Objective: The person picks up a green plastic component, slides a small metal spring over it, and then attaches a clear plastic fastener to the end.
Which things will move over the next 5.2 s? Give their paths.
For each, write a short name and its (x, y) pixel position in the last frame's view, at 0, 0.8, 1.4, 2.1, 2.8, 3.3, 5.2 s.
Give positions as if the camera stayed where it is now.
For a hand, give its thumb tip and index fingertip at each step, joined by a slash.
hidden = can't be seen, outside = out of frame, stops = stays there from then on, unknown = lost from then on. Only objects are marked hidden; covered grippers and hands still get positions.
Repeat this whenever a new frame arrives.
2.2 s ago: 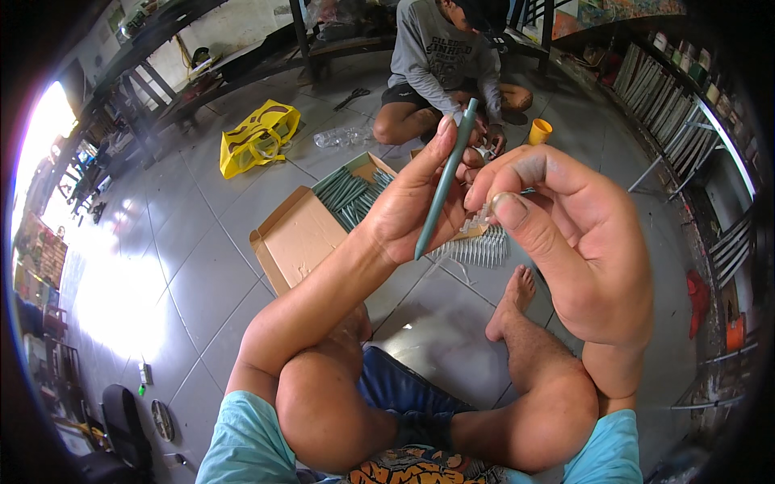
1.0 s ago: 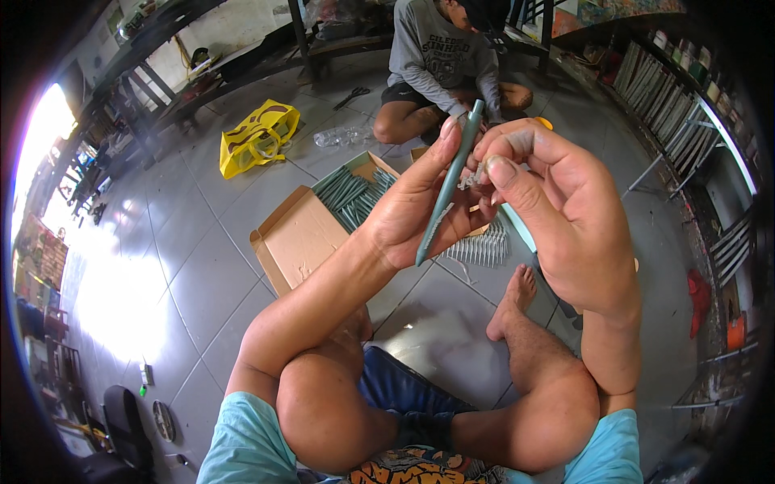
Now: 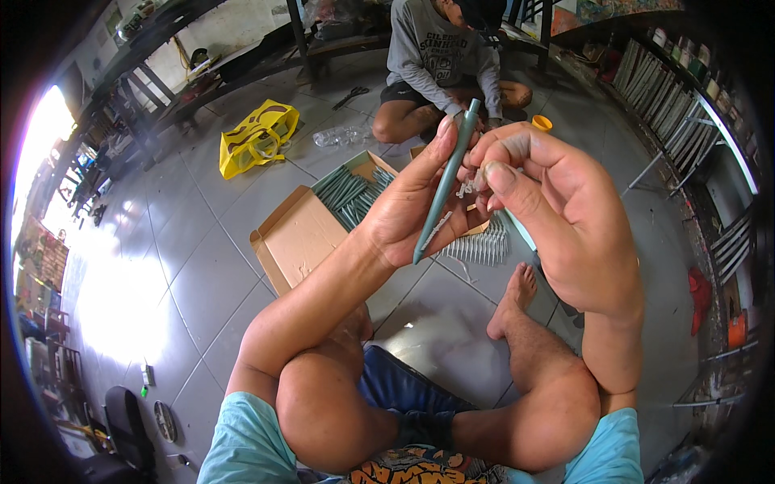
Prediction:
clear sticker with white lettering: (466, 188) (465, 176) (463, 174) (465, 172) (461, 167) (460, 160) hidden
right hand: (496, 171)/(476, 171) (492, 163)/(483, 163) (489, 160)/(480, 162) (490, 157)/(481, 159) (488, 155)/(480, 157) (485, 156)/(479, 158) (471, 157)/(478, 157)

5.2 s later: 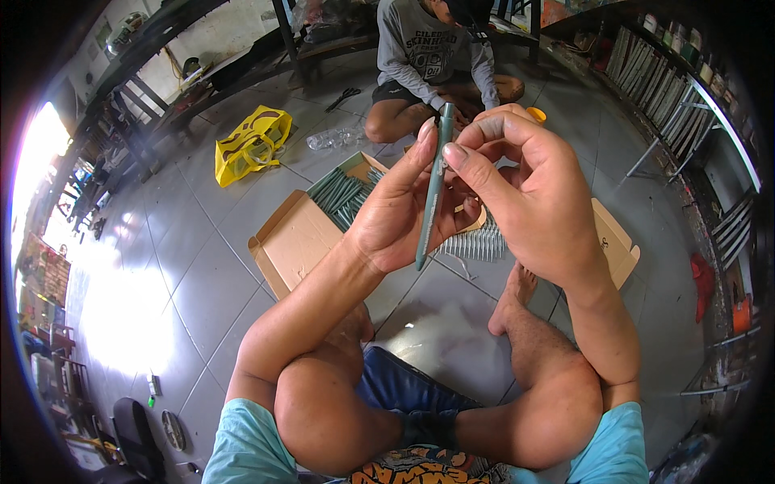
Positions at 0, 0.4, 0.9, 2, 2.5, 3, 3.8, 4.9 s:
green plastic pen: (435, 186) (435, 186) (436, 186) (434, 184) (434, 185) (436, 186) (438, 199) (461, 208)
left hand: (420, 122)/(471, 135) (416, 121)/(478, 134) (418, 117)/(483, 134) (412, 116)/(476, 130) (411, 119)/(475, 138) (413, 124)/(473, 149) (427, 144)/(465, 146) (449, 188)/(442, 170)
right hand: (454, 154)/(462, 153) (452, 155)/(463, 151) (452, 153)/(464, 149) (449, 156)/(467, 146) (446, 156)/(466, 143) (445, 161)/(467, 146) (446, 176)/(475, 125) (478, 166)/(478, 162)

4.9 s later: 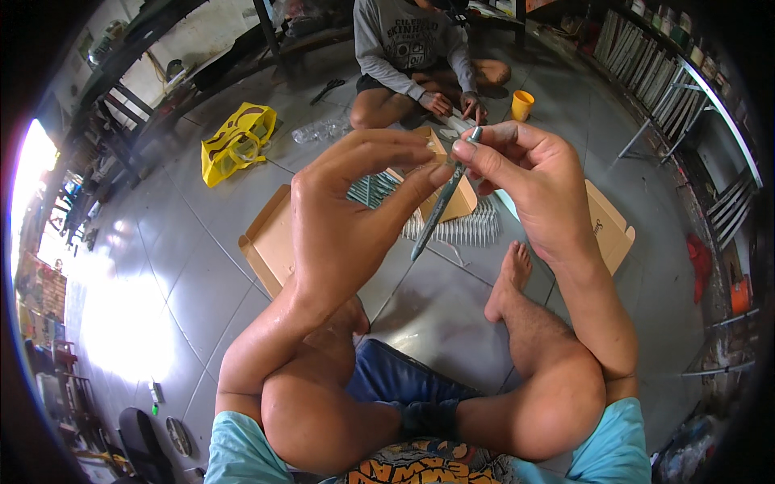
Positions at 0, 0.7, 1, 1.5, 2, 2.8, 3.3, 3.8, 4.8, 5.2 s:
green plastic pen: (447, 194) (441, 195) (446, 196) (455, 198) (467, 191) (457, 176) (470, 182) (471, 187) (473, 187) (471, 193)
clear sticker with white lettering: (458, 173) (453, 172) (456, 178) (463, 181) (474, 177) (468, 151) hidden hidden (487, 162) (489, 163)
left hand: (432, 173)/(425, 155) (454, 189)/(444, 188) (453, 211)/(433, 200) (448, 234)/(431, 204) (446, 252)/(434, 227) (444, 238)/(437, 243) (444, 253)/(423, 244) (444, 256)/(421, 245) (442, 250)/(438, 253) (439, 261)/(436, 265)
right hand: (463, 149)/(463, 145) (470, 142)/(461, 143) (472, 144)/(464, 148) (475, 144)/(472, 144) (492, 135)/(487, 140) (440, 215)/(436, 212) (460, 187)/(452, 201) (485, 157)/(465, 185) (458, 193)/(442, 213) (481, 168)/(446, 217)

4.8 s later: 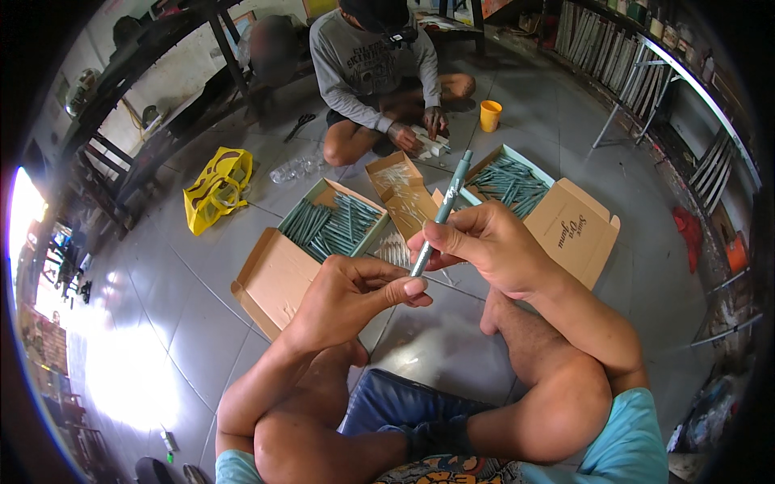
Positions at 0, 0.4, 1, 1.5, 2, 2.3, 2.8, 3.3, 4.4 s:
left hand: (419, 284)/(418, 285) (417, 295)/(417, 297) (417, 300)/(418, 304) (420, 283)/(415, 282) (413, 276)/(408, 274) (411, 280)/(404, 275) (415, 292)/(406, 270) (415, 268)/(417, 265) (408, 258)/(413, 256)
right hand: (425, 228)/(415, 248) (444, 201)/(418, 251) (473, 171)/(426, 238) (433, 213)/(417, 240) (411, 251)/(401, 249) (435, 209)/(423, 226) (420, 225)/(419, 241) (418, 234)/(413, 245) (417, 233)/(416, 248)

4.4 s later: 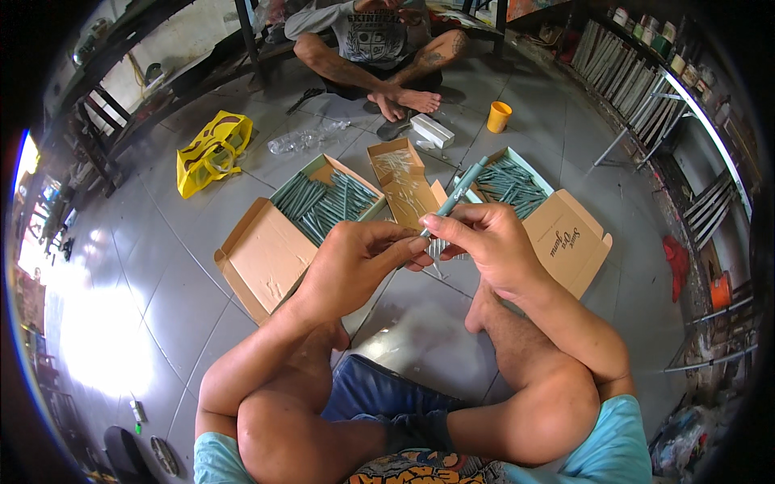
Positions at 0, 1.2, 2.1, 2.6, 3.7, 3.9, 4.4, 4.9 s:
green plastic pen: (448, 204) (443, 220) (442, 224) (452, 208) (463, 203) (455, 191) (475, 205) (466, 194)
clear sticker with white lettering: hidden (460, 191) (460, 197) (471, 179) (495, 170) (472, 160) (505, 175) (493, 161)
left hand: (419, 244)/(421, 243) (424, 253)/(433, 263) (421, 258)/(429, 263) (421, 264)/(427, 268) (427, 253)/(424, 262) (428, 252)/(429, 258) (432, 253)/(429, 259) (430, 243)/(430, 247)
right hand: (434, 219)/(428, 235) (448, 213)/(431, 234) (431, 253)/(422, 247) (442, 230)/(434, 230) (470, 193)/(457, 205) (440, 223)/(429, 220) (475, 201)/(461, 204) (443, 223)/(432, 221)

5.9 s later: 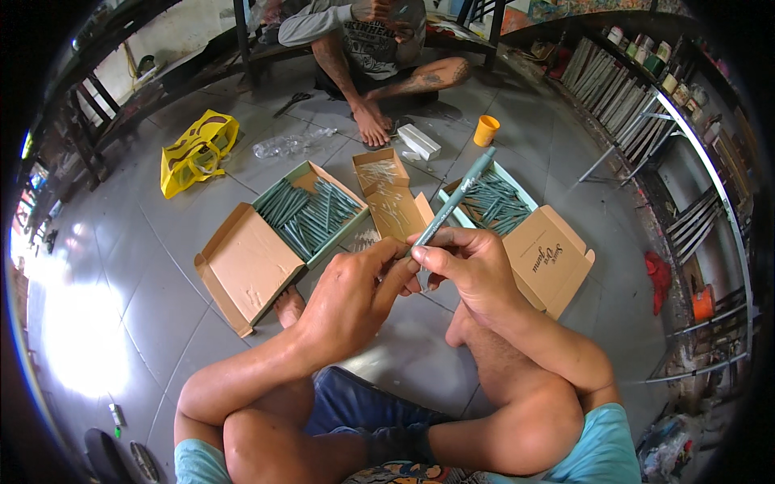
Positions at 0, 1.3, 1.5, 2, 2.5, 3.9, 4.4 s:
green plastic pen: (447, 211) (442, 243) (450, 244) (443, 247) (447, 240) (449, 227) (454, 224)
left hand: (415, 265)/(412, 264) (427, 267)/(424, 282) (426, 274)/(422, 295) (422, 275)/(427, 296) (430, 271)/(437, 280) (423, 273)/(426, 276) (432, 274)/(435, 272)
right hand: (425, 250)/(413, 245) (458, 225)/(447, 220) (464, 227)/(448, 230) (447, 232)/(432, 239) (460, 222)/(432, 244) (434, 241)/(415, 250) (461, 210)/(428, 235)

